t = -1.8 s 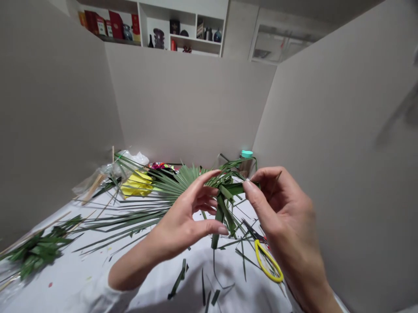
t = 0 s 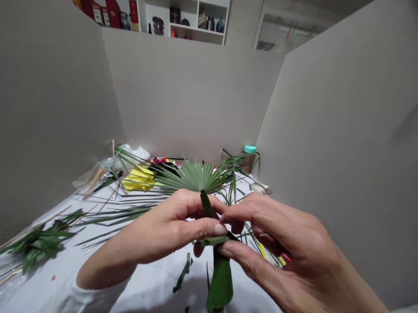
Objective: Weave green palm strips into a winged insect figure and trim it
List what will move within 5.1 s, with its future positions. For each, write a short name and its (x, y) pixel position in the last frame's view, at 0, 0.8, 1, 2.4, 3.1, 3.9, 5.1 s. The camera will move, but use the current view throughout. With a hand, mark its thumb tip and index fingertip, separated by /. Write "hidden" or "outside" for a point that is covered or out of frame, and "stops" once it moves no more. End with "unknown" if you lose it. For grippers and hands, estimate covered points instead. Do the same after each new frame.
woven green palm insect figure: (219, 243) (225, 240) (227, 238) (226, 240) (231, 246) (228, 239) (231, 233)
thin palm rib sliver: hidden hidden hidden (289, 197) (276, 211) (285, 199) (303, 196)
left hand: (235, 232)/(237, 241) (227, 231)/(236, 216) (230, 238)/(235, 220) (241, 243)/(238, 229) (250, 247)/(234, 246) (262, 216)/(255, 221) (243, 219)/(241, 177)
right hand: (223, 235)/(216, 228) (240, 219)/(242, 245) (240, 221)/(233, 238) (241, 204)/(242, 218) (236, 215)/(243, 236) (238, 210)/(249, 229) (253, 200)/(259, 222)

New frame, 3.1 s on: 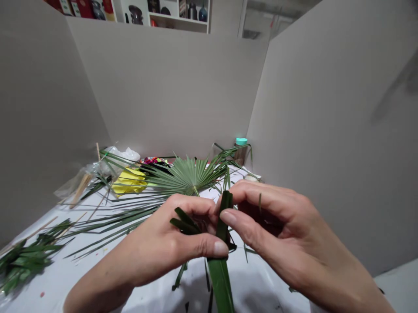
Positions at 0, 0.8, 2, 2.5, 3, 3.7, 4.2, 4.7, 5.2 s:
woven green palm insect figure: (217, 243) (212, 237) (214, 231) (217, 236) (216, 239) (215, 231) (212, 227) stops
thin palm rib sliver: (260, 202) (268, 189) (285, 184) (277, 187) (276, 187) (284, 188) (259, 203) (236, 217) hidden
left hand: (236, 241)/(220, 243) (246, 208)/(241, 214) (228, 214)/(224, 171) unknown
right hand: (221, 211)/(228, 231) (222, 205)/(234, 223) (236, 193)/(243, 215) (232, 198)/(240, 217) (232, 196)/(238, 215) (234, 190)/(237, 205) (279, 210)/(258, 228) (269, 247)/(249, 208) (271, 233)/(242, 205)

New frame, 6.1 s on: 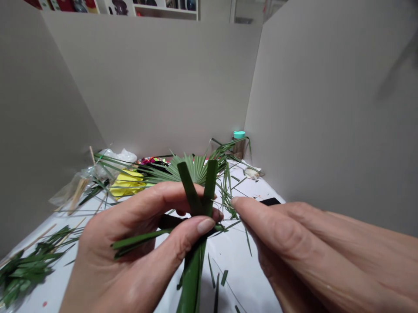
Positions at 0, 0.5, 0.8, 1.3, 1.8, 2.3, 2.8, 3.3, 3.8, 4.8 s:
woven green palm insect figure: (200, 230) (200, 229) (202, 228) (206, 226) (205, 229) (200, 227) (204, 227) (210, 226) (209, 228) (205, 226)
left hand: (228, 209)/(223, 173) (210, 214)/(215, 183) (199, 211)/(209, 192) (198, 213)/(220, 193) (218, 212)/(224, 190) (204, 206)/(227, 192) (203, 212)/(214, 192) (202, 215)/(218, 192) (201, 212)/(216, 190) (208, 207)/(217, 206)
right hand: (205, 224)/(214, 202) (204, 229)/(217, 201) (248, 237)/(229, 200) (243, 219)/(228, 202) (195, 228)/(207, 200) (238, 230)/(232, 213) (241, 223)/(229, 205) (237, 214)/(219, 195) (205, 222)/(207, 201) (246, 234)/(228, 211)

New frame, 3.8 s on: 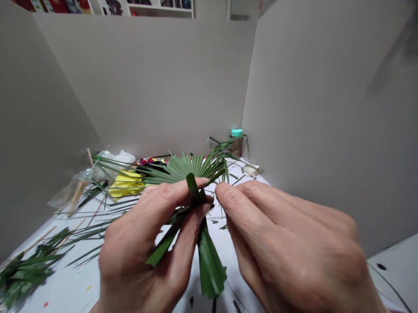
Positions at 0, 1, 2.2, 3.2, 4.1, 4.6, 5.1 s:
woven green palm insect figure: (202, 221) (197, 218) (194, 231) (195, 238) (197, 236) (195, 232) (199, 233)
thin palm rib sliver: hidden hidden (209, 206) (211, 213) (211, 214) (202, 211) hidden
left hand: (195, 206)/(208, 184) (200, 200)/(208, 198) (208, 205)/(214, 219) (211, 209)/(219, 226) (211, 212)/(218, 231) (212, 215)/(208, 211) (208, 223)/(199, 220)
right hand: (197, 215)/(200, 195) (236, 224)/(220, 204) (233, 209)/(212, 214) (207, 208)/(193, 206) (217, 211)/(206, 206) (235, 217)/(179, 229) (225, 218)/(220, 229)

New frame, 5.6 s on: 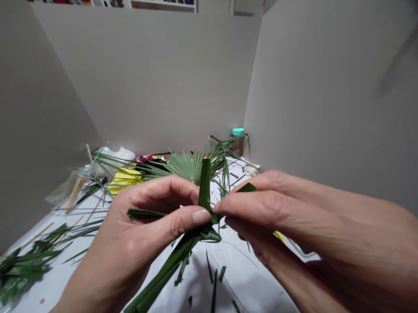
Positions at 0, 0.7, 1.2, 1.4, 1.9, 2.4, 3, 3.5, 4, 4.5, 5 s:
woven green palm insect figure: (202, 230) (204, 222) (204, 219) (204, 219) (203, 221) (203, 222) (203, 225) (200, 224) (202, 231) (207, 240) (209, 242)
left hand: (212, 211)/(205, 212) (205, 202)/(206, 195) (205, 198)/(204, 190) (206, 200)/(210, 189) (197, 201)/(217, 188) (212, 200)/(219, 185) (209, 197)/(219, 186) (207, 197)/(211, 186) (207, 194)/(213, 203) (208, 203)/(208, 214) (213, 207)/(216, 221)
right hand: (245, 217)/(227, 226) (247, 213)/(249, 248) (229, 213)/(221, 230) (203, 204)/(196, 204) (244, 215)/(215, 215) (237, 187)/(216, 209) (195, 200)/(180, 152) (232, 203)/(221, 157) (236, 194)/(221, 154) (235, 208)/(225, 169) (236, 198)/(217, 176)

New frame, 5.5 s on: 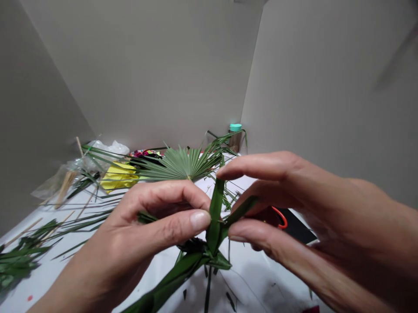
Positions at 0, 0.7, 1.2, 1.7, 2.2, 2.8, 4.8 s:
woven green palm insect figure: (209, 247) (207, 238) (204, 234) (203, 230) (200, 229) (206, 233) (178, 216)
thin palm rib sliver: (221, 221) (215, 214) (209, 208) (202, 202) (204, 205) hidden hidden
left hand: (208, 208)/(212, 221) (216, 214)/(211, 226) (218, 211)/(212, 194) (223, 210)/(214, 168) (219, 208)/(213, 170) (220, 213)/(217, 165) (199, 178)/(189, 189)
right hand: (236, 202)/(218, 183) (244, 219)/(230, 178) (225, 195)/(216, 165) (235, 204)/(224, 184) (221, 198)/(211, 172) (210, 213)/(221, 123) unknown

